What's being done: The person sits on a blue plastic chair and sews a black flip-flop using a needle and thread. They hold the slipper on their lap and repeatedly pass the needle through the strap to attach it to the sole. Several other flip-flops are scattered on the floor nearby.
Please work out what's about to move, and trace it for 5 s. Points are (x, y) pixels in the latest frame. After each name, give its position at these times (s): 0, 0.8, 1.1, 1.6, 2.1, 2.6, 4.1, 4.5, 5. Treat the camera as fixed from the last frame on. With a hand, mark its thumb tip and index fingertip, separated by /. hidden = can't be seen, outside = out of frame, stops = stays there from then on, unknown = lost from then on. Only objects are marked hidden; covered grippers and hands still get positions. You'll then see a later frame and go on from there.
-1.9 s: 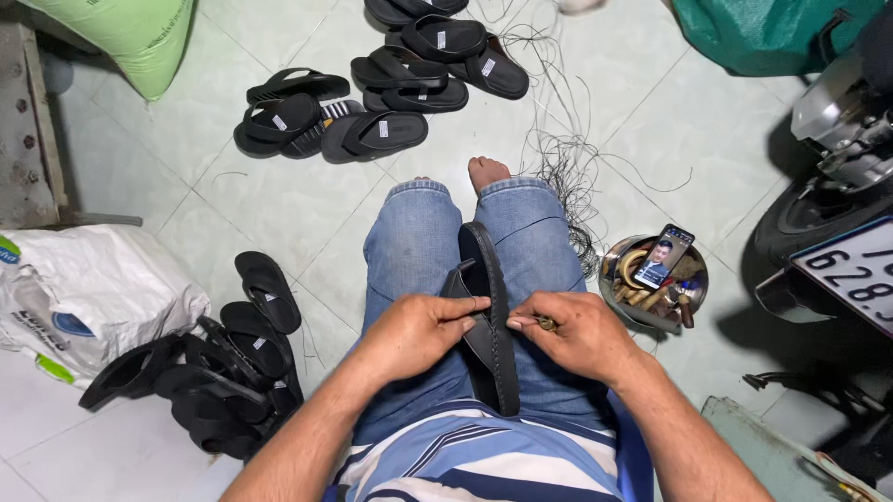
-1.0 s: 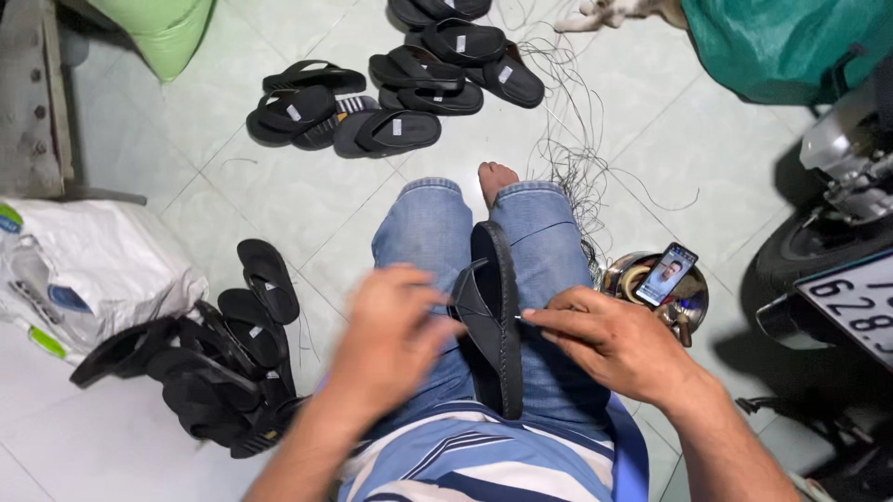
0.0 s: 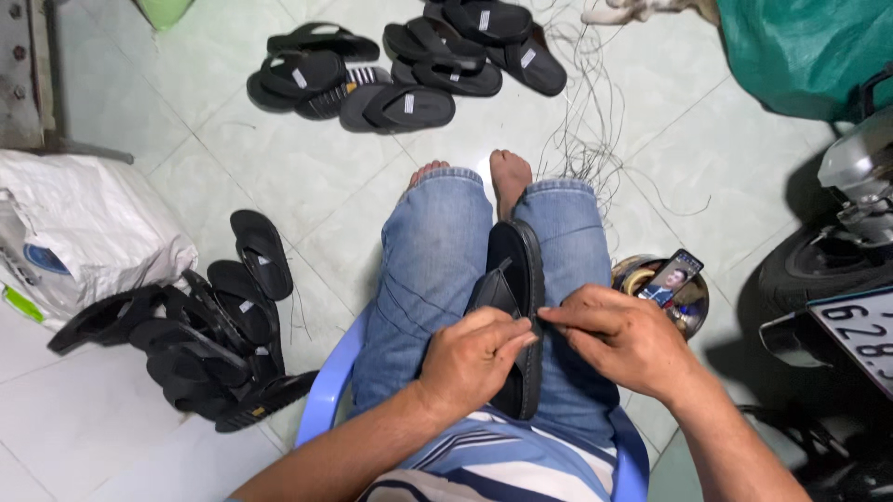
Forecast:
wooden-handled sewing awl: (554, 319) (559, 328) (552, 326) (604, 333) (522, 330) (644, 282) (552, 322) (552, 321) (541, 319)
black sewing thread: (430, 307) (541, 330) (534, 313) (549, 333) (504, 323) (570, 321) (495, 310) (439, 308) (438, 312)
left hand: (530, 335)/(535, 327) (531, 344)/(546, 336) (517, 342)/(528, 319) (517, 350)/(506, 320) (509, 337)/(496, 316) (475, 352)/(467, 353) (519, 345)/(522, 309) (524, 337)/(524, 323) (517, 338)/(526, 327)
right hand: (565, 329)/(543, 317) (559, 341)/(541, 319) (556, 344)/(536, 319) (566, 332)/(564, 331) (516, 340)/(511, 326) (652, 286)/(648, 257) (563, 338)/(542, 324) (566, 343)/(537, 312) (545, 336)/(537, 326)

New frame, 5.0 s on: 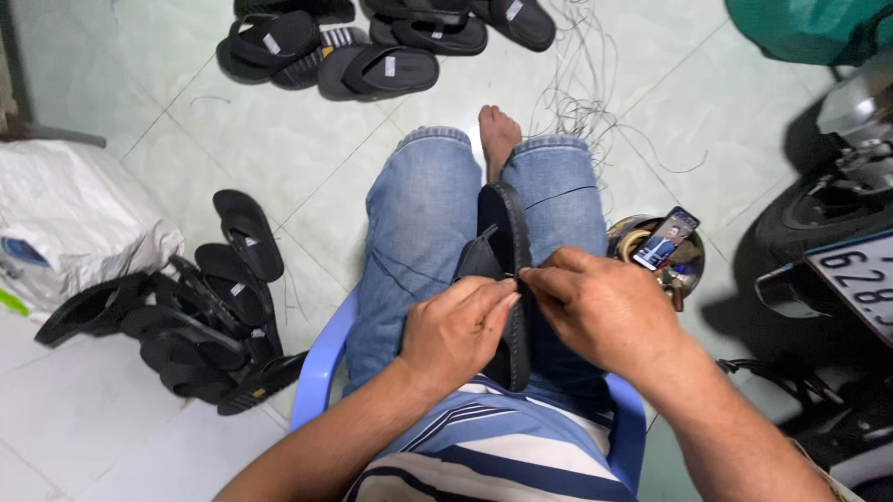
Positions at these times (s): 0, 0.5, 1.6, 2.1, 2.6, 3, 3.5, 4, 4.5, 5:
black flip-flop with stitched edge: (505, 282) (518, 285) (506, 294) (504, 300) (503, 297) (508, 304) (515, 305) (497, 300) (503, 298) (505, 289)
wooden-handled sewing awl: (533, 282) (542, 286) (592, 298) (560, 274) (591, 271) (576, 294) (580, 303) (549, 283) (544, 283) (544, 277)
black sewing thread: (426, 278) (527, 299) (531, 300) (500, 266) (545, 277) (531, 286) (535, 305) (433, 261) (487, 278) (409, 265)
left hand: (508, 301)/(518, 290) (512, 316)/(523, 314) (496, 318)/(498, 284) (491, 273)/(481, 262) (461, 323)/(459, 319) (512, 336)/(491, 268) (529, 322)/(535, 311) (392, 272)/(416, 229) (505, 303)/(501, 279) (514, 291)/(521, 286)
right hand: (538, 299)/(529, 289) (546, 301)/(535, 286) (543, 304)/(544, 294) (517, 274)/(513, 258) (572, 278)/(573, 229) (546, 291)/(538, 285) (542, 310)/(534, 292) (564, 299)/(537, 278) (562, 298)/(530, 279) (560, 294)/(529, 279)

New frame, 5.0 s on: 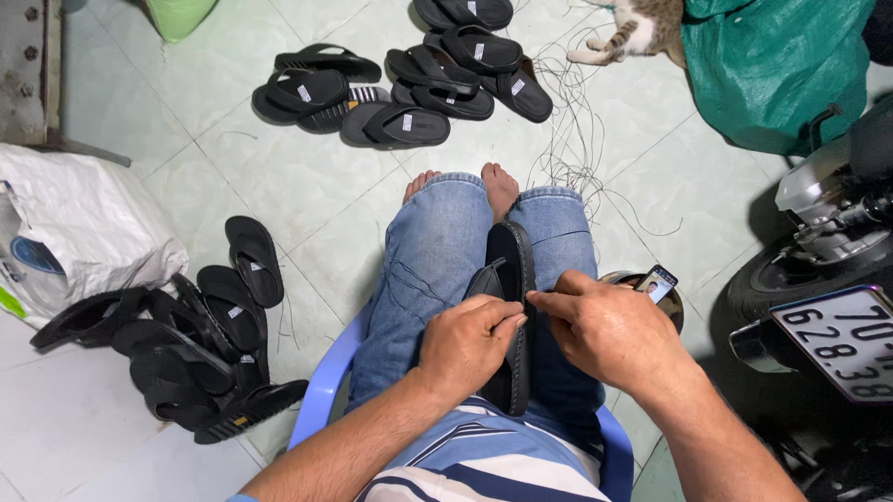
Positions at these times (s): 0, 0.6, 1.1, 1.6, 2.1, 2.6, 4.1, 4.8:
black flip-flop with stitched edge: (509, 314) (503, 323) (511, 322) (512, 321) (511, 323) (510, 322) (527, 324) (510, 327)
wooden-handled sewing awl: (544, 304) (536, 315) (543, 312) (540, 308) (588, 320) (528, 315) (579, 331) (551, 311)
black sewing thread: (426, 287) (417, 289) (524, 311) (511, 289) (531, 316) (504, 306) (536, 316) (500, 291)
left hand: (518, 314)/(523, 311) (504, 323)/(496, 328) (520, 322)/(525, 313) (506, 319)/(515, 293) (501, 332)/(495, 300) (497, 313)/(489, 293) (512, 326)/(518, 285) (505, 318)/(501, 297)
right hand: (558, 320)/(531, 306) (538, 332)/(530, 326) (544, 327)/(532, 311) (540, 325)/(525, 305) (547, 316)/(545, 314) (517, 318)/(506, 304) (550, 329)/(552, 331) (567, 327)/(541, 309)

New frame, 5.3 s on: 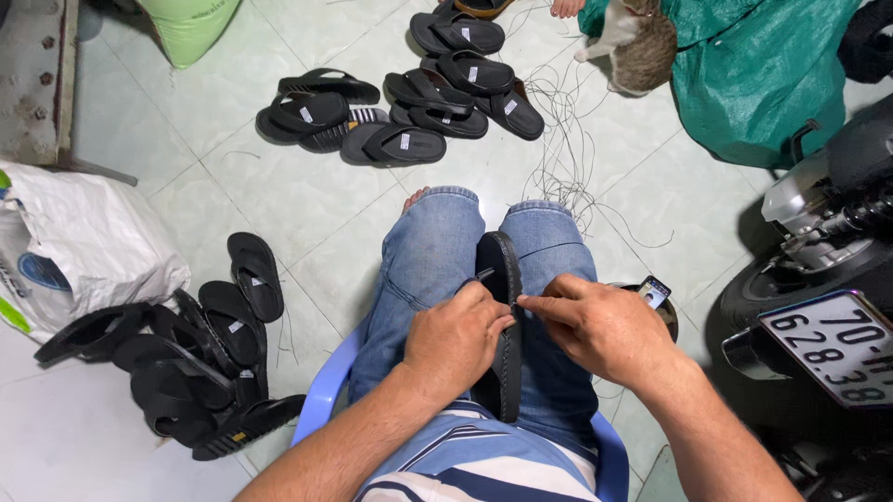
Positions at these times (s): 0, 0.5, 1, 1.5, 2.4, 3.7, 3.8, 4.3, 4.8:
black flip-flop with stitched edge: (500, 323) (496, 322) (496, 323) (502, 324) (496, 324) (506, 321) (502, 323) (525, 326) (502, 326)
wooden-handled sewing awl: (534, 308) (529, 302) (528, 304) (528, 307) (579, 307) (682, 271) (820, 260) (544, 302) (555, 316)
black sewing thread: (419, 298) (412, 296) (476, 294) (494, 289) (535, 299) (576, 280) (573, 295) (532, 295) (514, 303)
left hand: (509, 320)/(506, 316) (508, 313)/(510, 305) (462, 346)/(449, 341) (489, 301)/(493, 282) (495, 291)/(492, 276) (486, 313)/(484, 307) (478, 320)/(476, 311) (505, 370)/(512, 385) (480, 309)/(489, 297)
right hand: (554, 320)/(527, 309) (532, 312)/(524, 305) (531, 314)/(524, 304) (526, 314)/(518, 304) (582, 319)/(567, 285) (712, 230)/(713, 234) outside/(879, 201) (535, 304)/(532, 297) (524, 312)/(523, 303)

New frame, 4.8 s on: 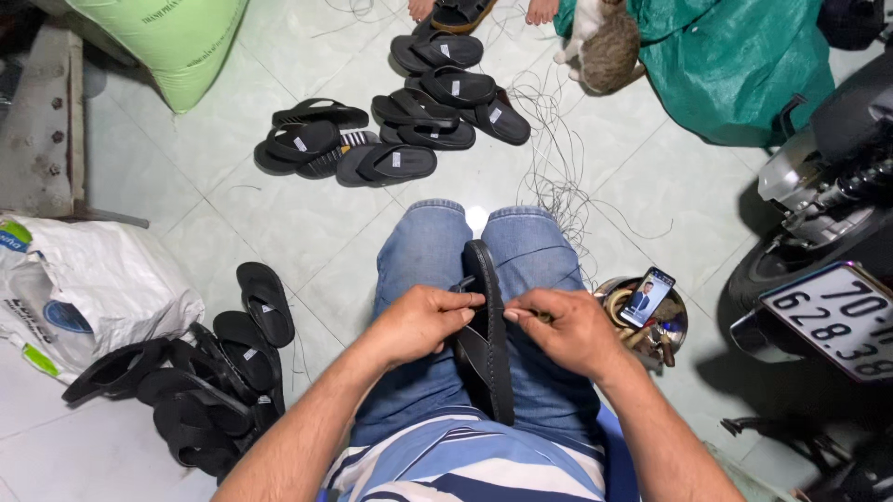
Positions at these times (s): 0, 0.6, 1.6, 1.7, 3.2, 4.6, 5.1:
black flip-flop with stitched edge: (486, 330) (502, 332) (535, 288) (572, 306) (481, 307) stops
wooden-handled sewing awl: (540, 317) (539, 338) (553, 331) (579, 310) (520, 292) (520, 298) (549, 305)
black sewing thread: (500, 307) (503, 319) (508, 318) hidden (495, 299) (498, 281) (507, 305)
left hand: (466, 316)/(476, 303) (497, 356)/(488, 298) (488, 321)/(499, 316) (379, 289)/(390, 255) (497, 303)/(503, 293) (485, 305)/(497, 291) (482, 317)/(488, 276)
right hand: (510, 315)/(508, 307) (516, 328)/(514, 314) (531, 339)/(528, 333) (557, 309)/(540, 281) (529, 304)/(515, 291) (521, 314)/(506, 296) (518, 309)/(517, 301)

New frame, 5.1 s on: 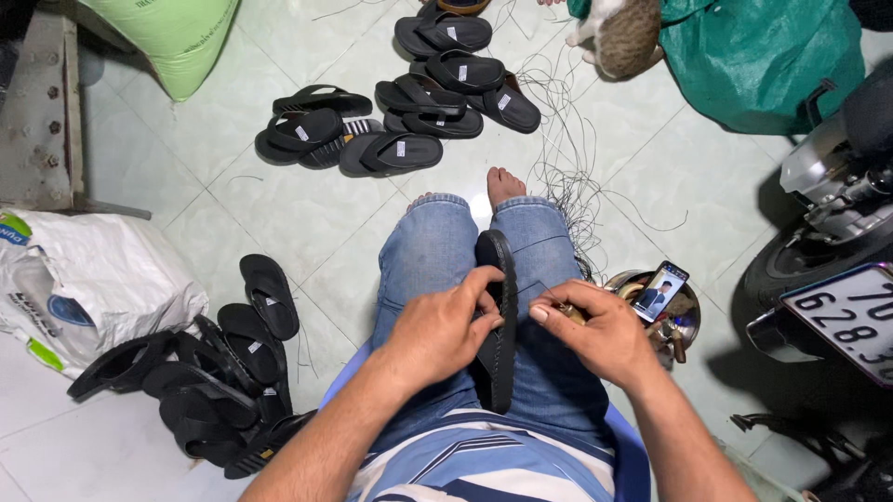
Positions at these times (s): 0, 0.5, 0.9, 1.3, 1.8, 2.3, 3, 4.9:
wooden-handled sewing awl: (567, 310) (579, 312) (558, 313) (537, 294) (562, 288) (562, 306) (587, 286) hidden
black sewing thread: (522, 310) (522, 311) (516, 309) (487, 292) (526, 302) (515, 299) (542, 271) hidden
left hand: (496, 322)/(502, 279) (481, 331)/(486, 296) (470, 334)/(477, 299) (479, 297)/(480, 277) (463, 333)/(461, 341) (515, 327)/(489, 294) (274, 260)/(279, 245) unknown
right hand: (533, 313)/(532, 304) (543, 325)/(541, 286) (523, 319)/(526, 319) (500, 298)/(496, 289) (541, 299)/(540, 261) (528, 311)/(520, 302) (564, 278)/(557, 272) (557, 13)/(536, 30)

